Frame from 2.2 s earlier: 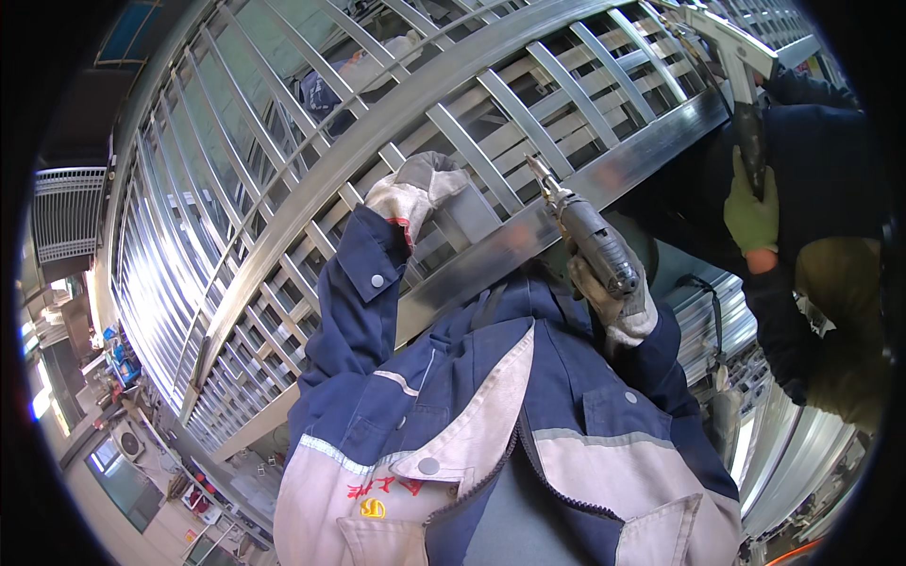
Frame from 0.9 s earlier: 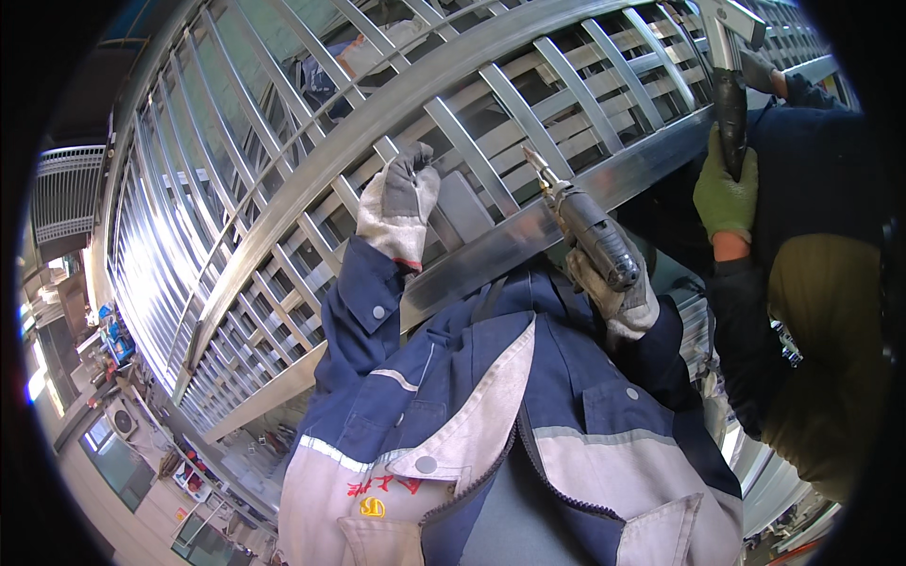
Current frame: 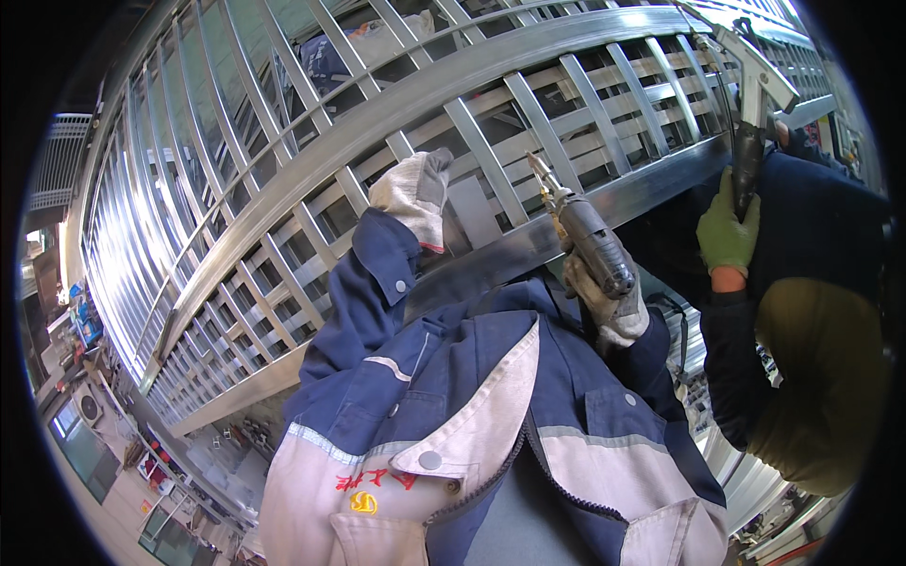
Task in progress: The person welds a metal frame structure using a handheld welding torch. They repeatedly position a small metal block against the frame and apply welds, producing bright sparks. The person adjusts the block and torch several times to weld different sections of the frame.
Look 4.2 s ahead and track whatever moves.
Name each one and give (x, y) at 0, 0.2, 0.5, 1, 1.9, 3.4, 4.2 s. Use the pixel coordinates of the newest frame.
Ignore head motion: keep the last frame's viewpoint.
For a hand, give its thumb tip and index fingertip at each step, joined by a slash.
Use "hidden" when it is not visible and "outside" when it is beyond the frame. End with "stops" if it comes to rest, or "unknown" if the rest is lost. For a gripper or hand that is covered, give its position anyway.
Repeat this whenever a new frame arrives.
left hand: (445, 168)/(445, 157) (444, 168)/(443, 159) (443, 170)/(440, 164) (435, 178)/(443, 166) (437, 183)/(445, 160) (477, 165)/(459, 155) (439, 214)/(434, 168)
right hand: (757, 200)/(729, 164) (754, 194)/(730, 156) (727, 197)/(695, 164) (552, 286)/(556, 247) (564, 261)/(564, 243) (560, 254)/(562, 226) (560, 260)/(560, 231)

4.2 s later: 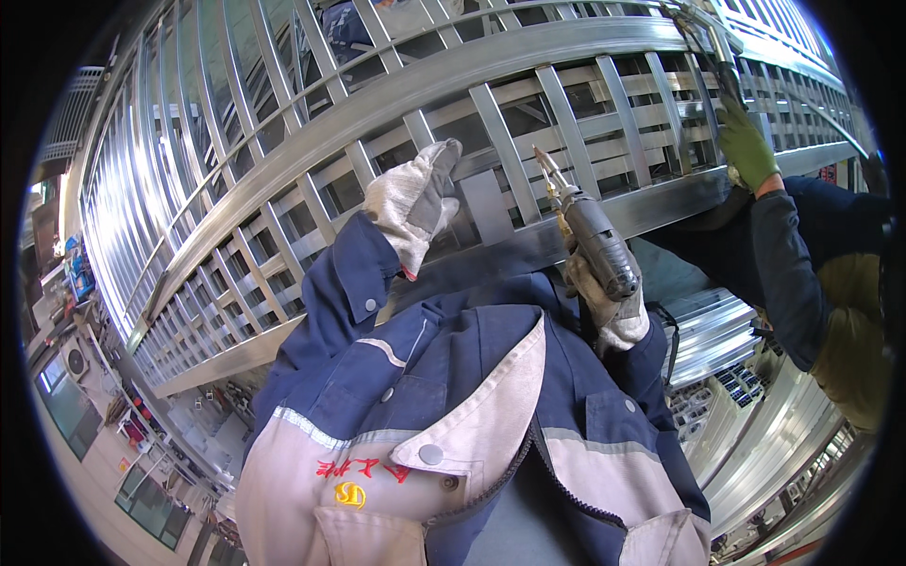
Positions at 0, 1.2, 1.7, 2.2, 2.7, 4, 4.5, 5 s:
handheld welding torch: (595, 238) (587, 237) (587, 238) (585, 238) (586, 236) (574, 232) stops
left hand: (448, 200)/(449, 152) (449, 162)/(450, 161) (449, 151)/(466, 150) (458, 166)/(466, 148) (456, 172)/(463, 151) (444, 154)/(465, 144) (448, 168)/(466, 149) (450, 181)/(456, 154)
right hand: (569, 265)/(572, 235) (564, 263)/(570, 228) (563, 264)/(569, 230) (563, 263)/(569, 230) (563, 261)/(569, 228) (548, 260)/(555, 224) stops

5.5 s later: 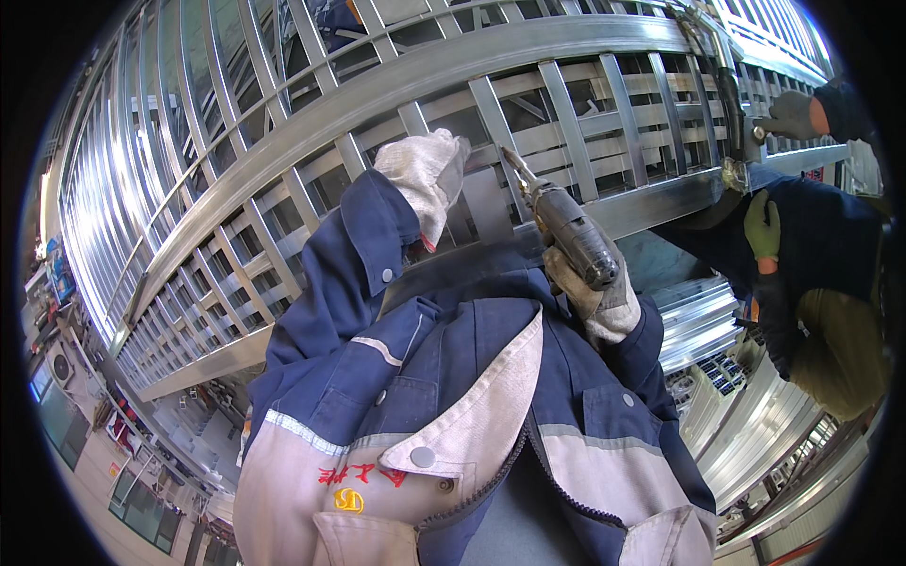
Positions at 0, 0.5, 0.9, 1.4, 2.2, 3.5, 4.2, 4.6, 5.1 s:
left hand: (445, 198)/(447, 154) (438, 173)/(447, 152) (448, 156)/(453, 148) (435, 168)/(455, 149) (451, 163)/(461, 151) (455, 173)/(458, 151) stops

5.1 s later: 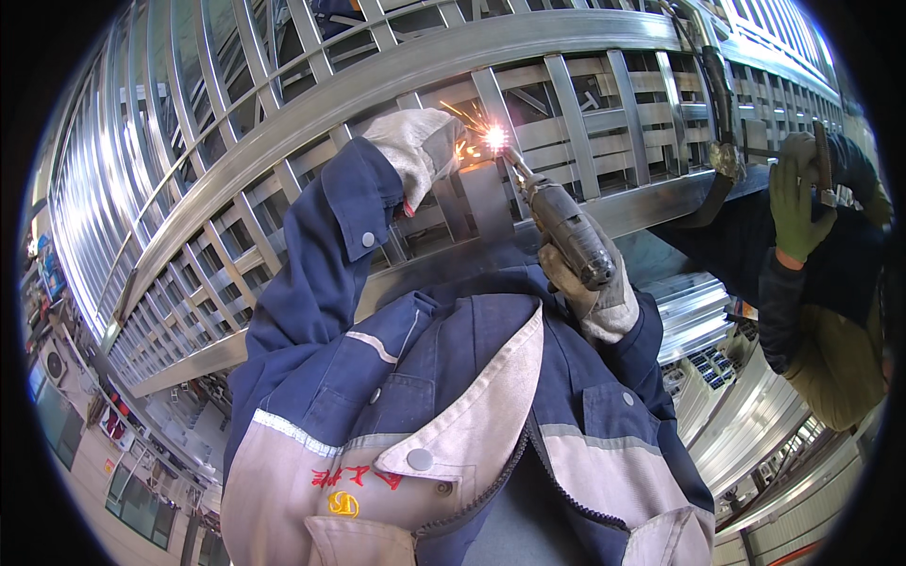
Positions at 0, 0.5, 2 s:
handheld welding torch: (568, 229) (568, 231) (570, 249)
right hand: (542, 256)/(552, 209) (542, 260)/(550, 214) (541, 279)/(549, 241)

